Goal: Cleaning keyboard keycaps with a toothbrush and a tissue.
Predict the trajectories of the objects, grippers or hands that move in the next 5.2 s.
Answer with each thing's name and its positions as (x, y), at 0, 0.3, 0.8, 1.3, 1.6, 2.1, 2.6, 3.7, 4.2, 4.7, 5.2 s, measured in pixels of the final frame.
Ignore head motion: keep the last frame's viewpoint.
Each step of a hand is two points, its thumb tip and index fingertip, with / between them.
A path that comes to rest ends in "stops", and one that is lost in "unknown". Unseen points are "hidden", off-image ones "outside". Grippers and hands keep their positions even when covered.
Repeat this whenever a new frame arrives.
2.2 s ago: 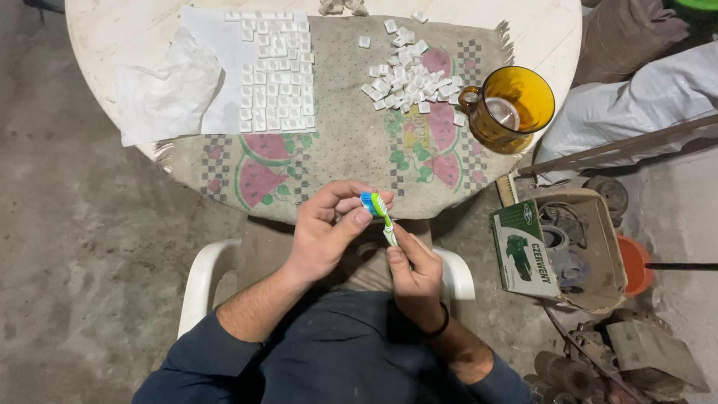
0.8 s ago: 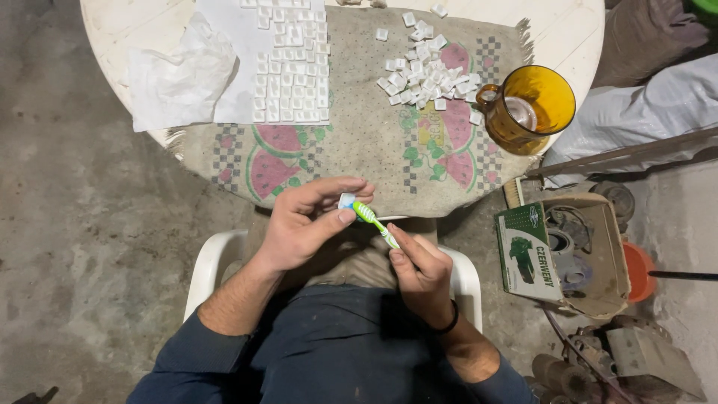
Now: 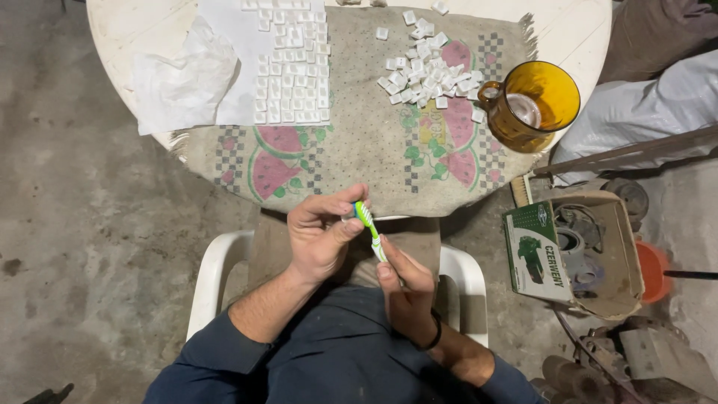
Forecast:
green and white toothbrush: (379, 249) (385, 248) (393, 237) (402, 237) (434, 226) (416, 224) (419, 213) (443, 225) (439, 233) (420, 234) (436, 239)
white keycap: (348, 213) (352, 208) (353, 196) (353, 194) (362, 204) (356, 207) (349, 210) (359, 208) stops
left hand: (357, 224)/(346, 212) (356, 214)/(355, 197) (354, 203)/(362, 184) (350, 201)/(354, 182) (355, 211)/(357, 196) (361, 224)/(353, 163) (352, 220)/(352, 207) (361, 218)/(360, 209) (357, 224)/(360, 214) (363, 238)/(361, 224) (357, 219)/(366, 200)
right hand: (384, 265)/(382, 236) (388, 261)/(388, 234) (395, 250)/(397, 227) (403, 250)/(404, 229) (436, 236)/(434, 216) (420, 234)/(412, 214) (407, 220)/(410, 196) (436, 230)/(433, 212) (431, 238)/(429, 219) (433, 237)/(411, 219) (427, 246)/(429, 223)

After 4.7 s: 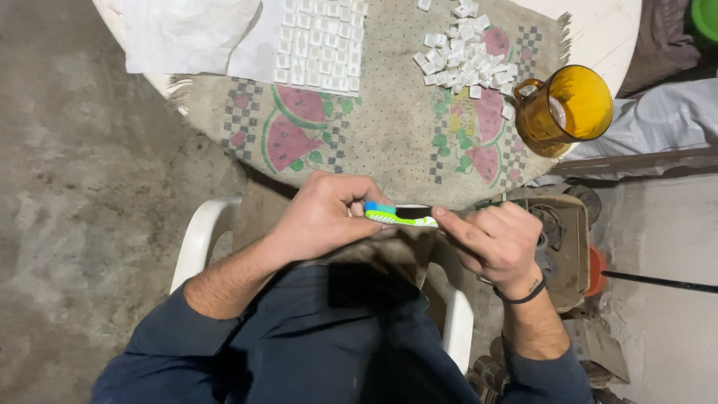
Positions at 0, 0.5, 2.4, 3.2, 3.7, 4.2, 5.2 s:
green and white toothbrush: (427, 222) (441, 228) hidden (634, 125) stops
white tissue: (191, 27) (191, 27) outside (227, 75) (390, 234) (423, 259) (401, 262)
left hand: (384, 226)/(382, 210) (382, 206)/(393, 185) (203, 1)/outside (207, 95)/(210, 81) (377, 236)/(389, 218) (408, 250)/(417, 219) (395, 240)/(397, 230)

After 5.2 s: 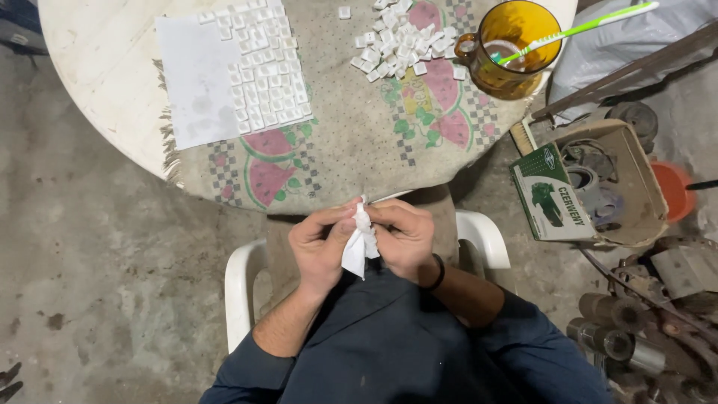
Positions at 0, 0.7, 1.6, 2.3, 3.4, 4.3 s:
white tissue: (359, 239) (360, 240) (352, 217) (348, 214) (338, 240) (329, 237)
white keycap: hidden hidden hidden hidden (318, 99) (256, 63)
left hand: (353, 222)/(353, 212) (347, 227)/(347, 214) (354, 228)/(342, 190) (336, 216)/(339, 188) (332, 242)/(341, 229) (326, 239)/(334, 232)
right hand: (370, 220)/(365, 210) (377, 224)/(376, 213) (377, 212)/(370, 192) (373, 212)/(370, 191) (306, 100)/(299, 83) (245, 51)/(247, 43)

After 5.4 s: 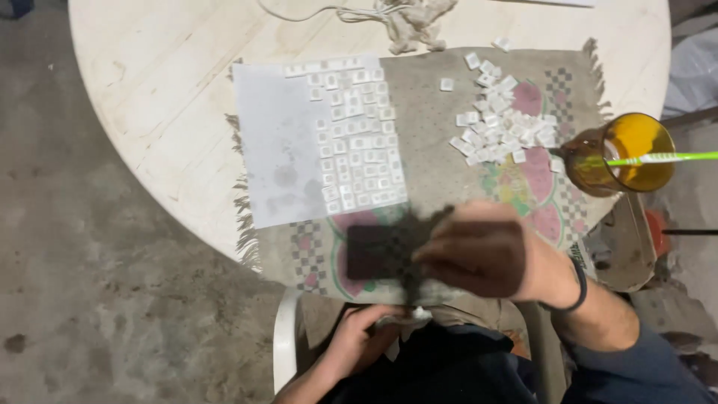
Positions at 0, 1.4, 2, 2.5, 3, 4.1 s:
green and white toothbrush: (680, 156) (680, 156) (686, 156) (684, 171) (661, 228) (570, 279)
white tissue: (404, 323) (270, 205) stops
white keycap: hidden hidden hidden (509, 173) (523, 207) (574, 255)
left hand: (397, 328)/(403, 317) (484, 144)/(493, 126) (471, 128)/(473, 120) (508, 183)/(512, 164) (521, 218)/(524, 196) (567, 262)/(570, 239)
right hand: (430, 263)/(426, 248) (692, 216)/(705, 208) (715, 172)/(694, 157) (704, 168)/(692, 163) (679, 243)/(679, 219) (575, 290)/(584, 274)

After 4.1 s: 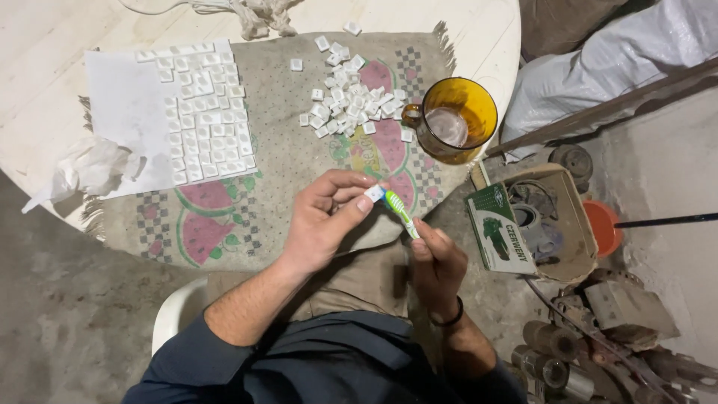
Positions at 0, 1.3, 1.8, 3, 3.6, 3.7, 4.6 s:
green and white toothbrush: (413, 230) (409, 232) (405, 248) (396, 255) (396, 251) (396, 251) (407, 246)
white keycap: (374, 194) hidden (362, 217) (350, 222) (356, 221) (354, 220) (351, 213)
left hand: (365, 201)/(369, 179) (360, 224)/(369, 185) (359, 226)/(363, 200) (347, 228)/(359, 215) (363, 236)/(359, 221) (359, 232)/(357, 220) (350, 220)/(352, 211)
right hand: (416, 240)/(417, 222) (423, 238)/(419, 222) (414, 256)/(407, 238) (401, 258)/(399, 245) (401, 259)/(398, 240) (402, 259)/(398, 240) (415, 252)/(413, 237)

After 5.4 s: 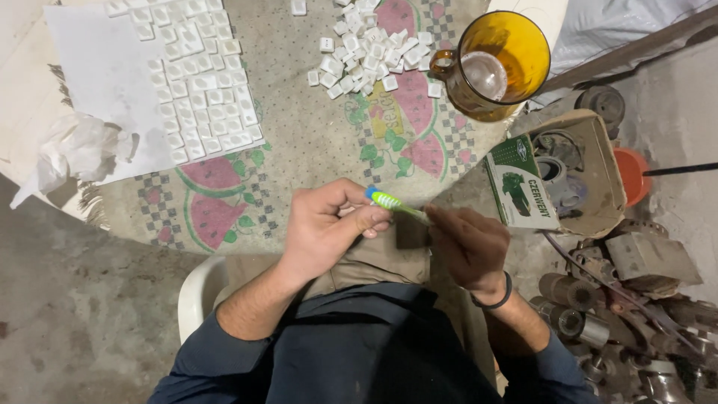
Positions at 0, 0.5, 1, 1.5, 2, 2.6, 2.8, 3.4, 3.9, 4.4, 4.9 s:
green and white toothbrush: (425, 215) (432, 223) (423, 224) (439, 223) (440, 221) (425, 215) (421, 217) (422, 218) (487, 173) (580, 18) (545, 25)
white tissue: (81, 151) (81, 151) (81, 151) (81, 151) (81, 151) (81, 151) (81, 151) (81, 151) (81, 151) (81, 151) (87, 122)
white keycap: (371, 201) (368, 204) (371, 202) (369, 221) (360, 218) (348, 215) (335, 208) (343, 213) (350, 217) (204, 183) hidden
left hand: (375, 209)/(375, 207) (369, 211)/(370, 208) (375, 215)/(376, 197) (366, 233)/(371, 226) (377, 235)/(378, 221) (349, 225)/(361, 206) (338, 223)/(351, 206) (355, 238)/(362, 224) (350, 231)/(359, 216) (209, 199)/(211, 178) (42, 137)/(23, 100)
right hand: (437, 225)/(432, 206) (445, 229)/(442, 212) (428, 232)/(427, 211) (446, 227)/(443, 218) (449, 222)/(445, 215) (435, 220)/(434, 211) (426, 224)/(425, 211) (427, 224)/(421, 214) (497, 182)/(499, 163) (586, 10)/(602, 13) outside

